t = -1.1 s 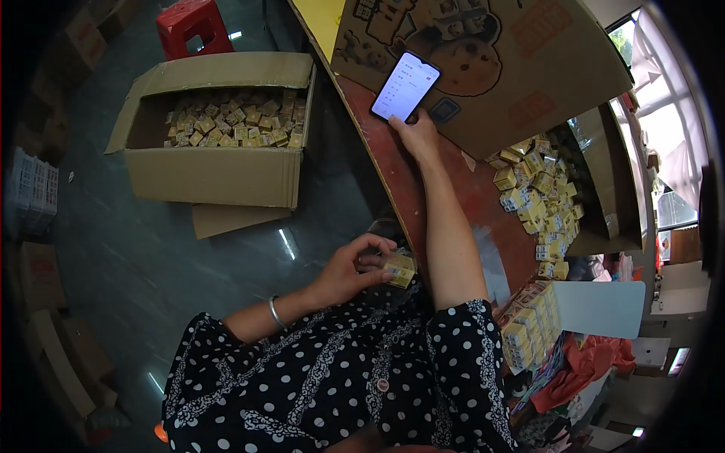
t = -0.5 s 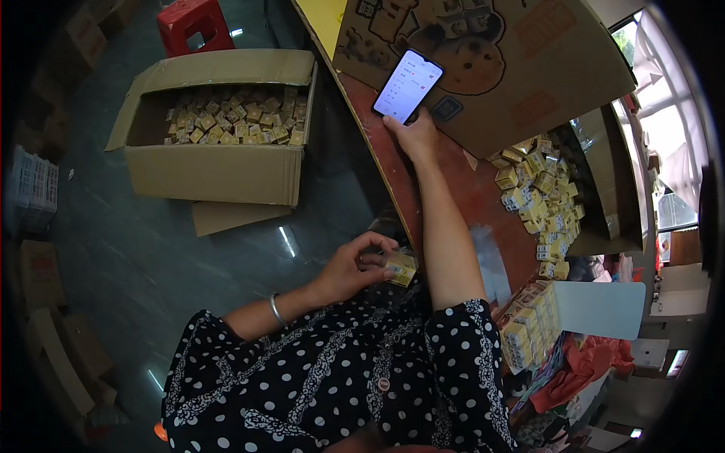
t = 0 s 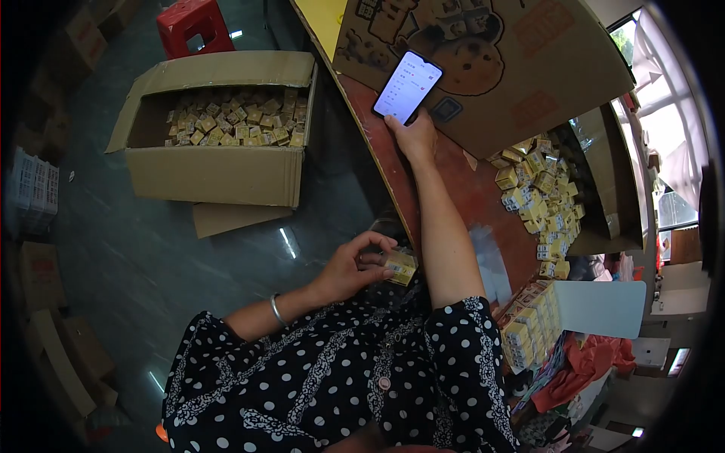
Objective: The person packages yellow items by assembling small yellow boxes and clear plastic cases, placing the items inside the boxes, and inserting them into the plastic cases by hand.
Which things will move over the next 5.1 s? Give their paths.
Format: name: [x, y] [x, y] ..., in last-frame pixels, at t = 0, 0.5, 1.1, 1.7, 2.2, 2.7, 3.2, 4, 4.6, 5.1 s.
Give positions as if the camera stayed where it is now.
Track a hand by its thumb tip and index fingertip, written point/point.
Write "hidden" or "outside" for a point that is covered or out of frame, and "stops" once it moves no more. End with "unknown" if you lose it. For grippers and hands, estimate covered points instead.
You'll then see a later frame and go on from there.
clear plastic case with yellow insert: [400, 267] [400, 267] [398, 266] [389, 261] [457, 296] [463, 327] [468, 282] [497, 322] [510, 350] [508, 332]
small yellow cube toy: hidden hidden hidden hidden hidden hidden hidden [554, 290] [539, 325] [541, 333]
left hand: [388, 273]/[388, 251] [389, 273]/[388, 251] [386, 272]/[386, 250] [381, 260]/[377, 235] [446, 301]/[460, 249] [447, 341]/[471, 311] [458, 302]/[470, 265] [492, 330]/[514, 292] [496, 360]/[525, 326] [490, 352]/[519, 319]
right hand: [387, 118]/[411, 111] [386, 120]/[412, 110] [386, 112]/[411, 109] [431, 141]/[446, 127] [491, 306]/[492, 291] [561, 260]/[554, 264] [541, 228]/[546, 219] [551, 306]/[567, 291] [530, 342]/[544, 322] [537, 340]/[551, 315]

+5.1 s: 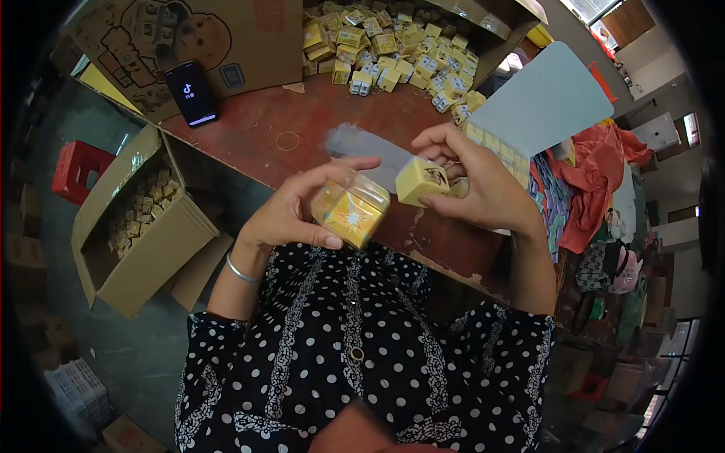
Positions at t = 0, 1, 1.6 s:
clear plastic case with yellow insert: [352, 211] [345, 228] [344, 244]
small yellow cube toy: [421, 182] [373, 167] [388, 187]
left hand: [341, 246]/[362, 187] [323, 240]/[333, 180] [332, 285]/[367, 229]
right hand: [423, 193]/[418, 153] [403, 184]/[403, 148] [395, 221]/[402, 153]

